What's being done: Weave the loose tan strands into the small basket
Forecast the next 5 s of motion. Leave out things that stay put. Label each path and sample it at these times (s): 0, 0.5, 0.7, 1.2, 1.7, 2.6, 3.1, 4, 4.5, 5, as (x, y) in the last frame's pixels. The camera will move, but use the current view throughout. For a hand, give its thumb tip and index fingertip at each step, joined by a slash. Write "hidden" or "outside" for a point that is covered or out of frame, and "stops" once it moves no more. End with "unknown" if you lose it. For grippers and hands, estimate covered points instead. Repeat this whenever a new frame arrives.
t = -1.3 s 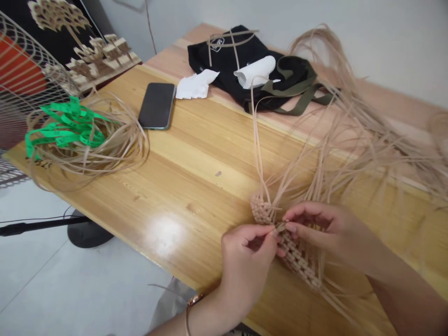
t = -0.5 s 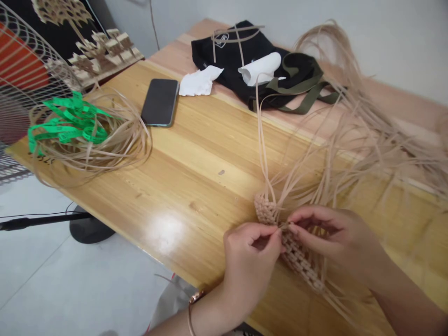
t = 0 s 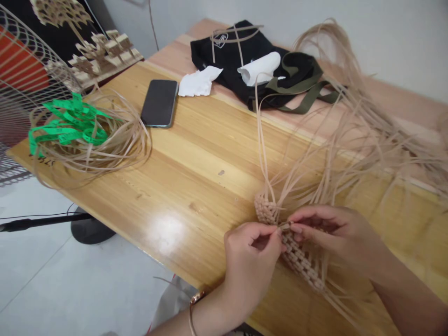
left hand: (278, 232)/(285, 236) (280, 236)/(289, 238) (281, 235)/(292, 239) (281, 234)/(299, 234) (282, 235)/(297, 240) (285, 241)/(293, 248) (283, 239)/(293, 247) (281, 236)/(282, 238) (282, 233)/(285, 241) (283, 229)/(292, 240)
right hand: (289, 227)/(287, 223) (287, 228)/(288, 225) (288, 227)/(288, 225) (291, 232)/(290, 227) (290, 231)/(286, 227) (288, 237)/(286, 225) (286, 238)/(284, 226) (288, 228)/(284, 223) (289, 233)/(281, 223) (285, 233)/(277, 223)

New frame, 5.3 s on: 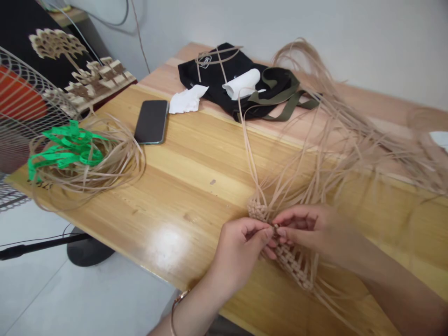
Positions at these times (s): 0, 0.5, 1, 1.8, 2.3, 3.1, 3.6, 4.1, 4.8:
small woven tan basket with loose strands: (281, 247) (282, 247) (282, 246) (282, 246) (281, 245) (282, 245) (282, 242) (280, 242) (276, 237)
left hand: (272, 228)/(280, 238) (271, 230)/(279, 236) (265, 228)/(274, 232) (263, 228)/(275, 228) (263, 226)/(277, 233) (260, 224)/(274, 229) (258, 223)/(273, 228) (258, 222)/(270, 227) (257, 219)/(265, 221)
right hand: (274, 233)/(271, 229) (277, 228)/(273, 228) (276, 229)/(270, 224) (278, 231)/(270, 221) (276, 229)/(265, 226) (282, 205)/(283, 222) (288, 197)/(281, 209) unknown

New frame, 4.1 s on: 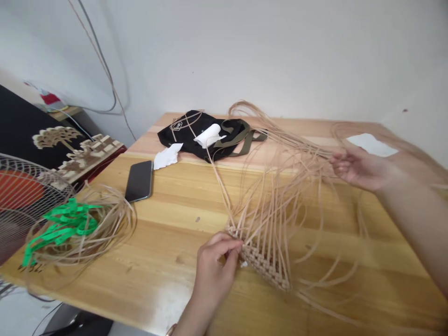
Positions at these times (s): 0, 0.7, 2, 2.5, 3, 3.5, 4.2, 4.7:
small woven tan basket with loose strands: (258, 259) (254, 255) (258, 261) (258, 263) (256, 263) (257, 263) (260, 268) (260, 270)
left hand: (238, 245)/(248, 247) (236, 243)/(243, 242) (241, 253)/(255, 243) (239, 253)/(252, 245) (239, 255)/(252, 248) (240, 252)/(255, 248) (236, 257)/(257, 253) (233, 259)/(254, 256)

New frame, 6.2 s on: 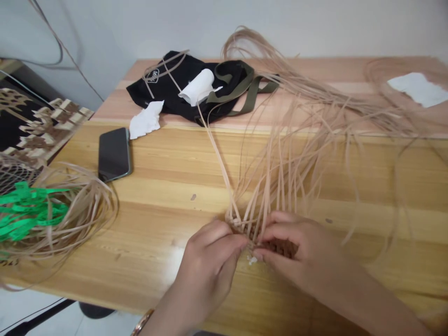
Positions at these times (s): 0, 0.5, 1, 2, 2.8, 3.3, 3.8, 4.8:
small woven tan basket with loose strands: (270, 246) (269, 253) (272, 252) (266, 255) (298, 246) (298, 251) (294, 248) (300, 251)
left hand: (239, 244)/(254, 248) (233, 246)/(248, 249) (244, 251)/(247, 259) (227, 235)/(228, 211) (271, 262)/(283, 233) (278, 264)/(295, 232) (290, 258)/(293, 232) (123, 148)/(112, 144)
right hand: (257, 245)/(261, 255) (260, 245)/(265, 262) (261, 247)/(261, 258) (309, 300)/(306, 266) (359, 263)/(341, 237) (316, 264)/(299, 250) (308, 254)/(292, 250) (427, 268)/(406, 252)

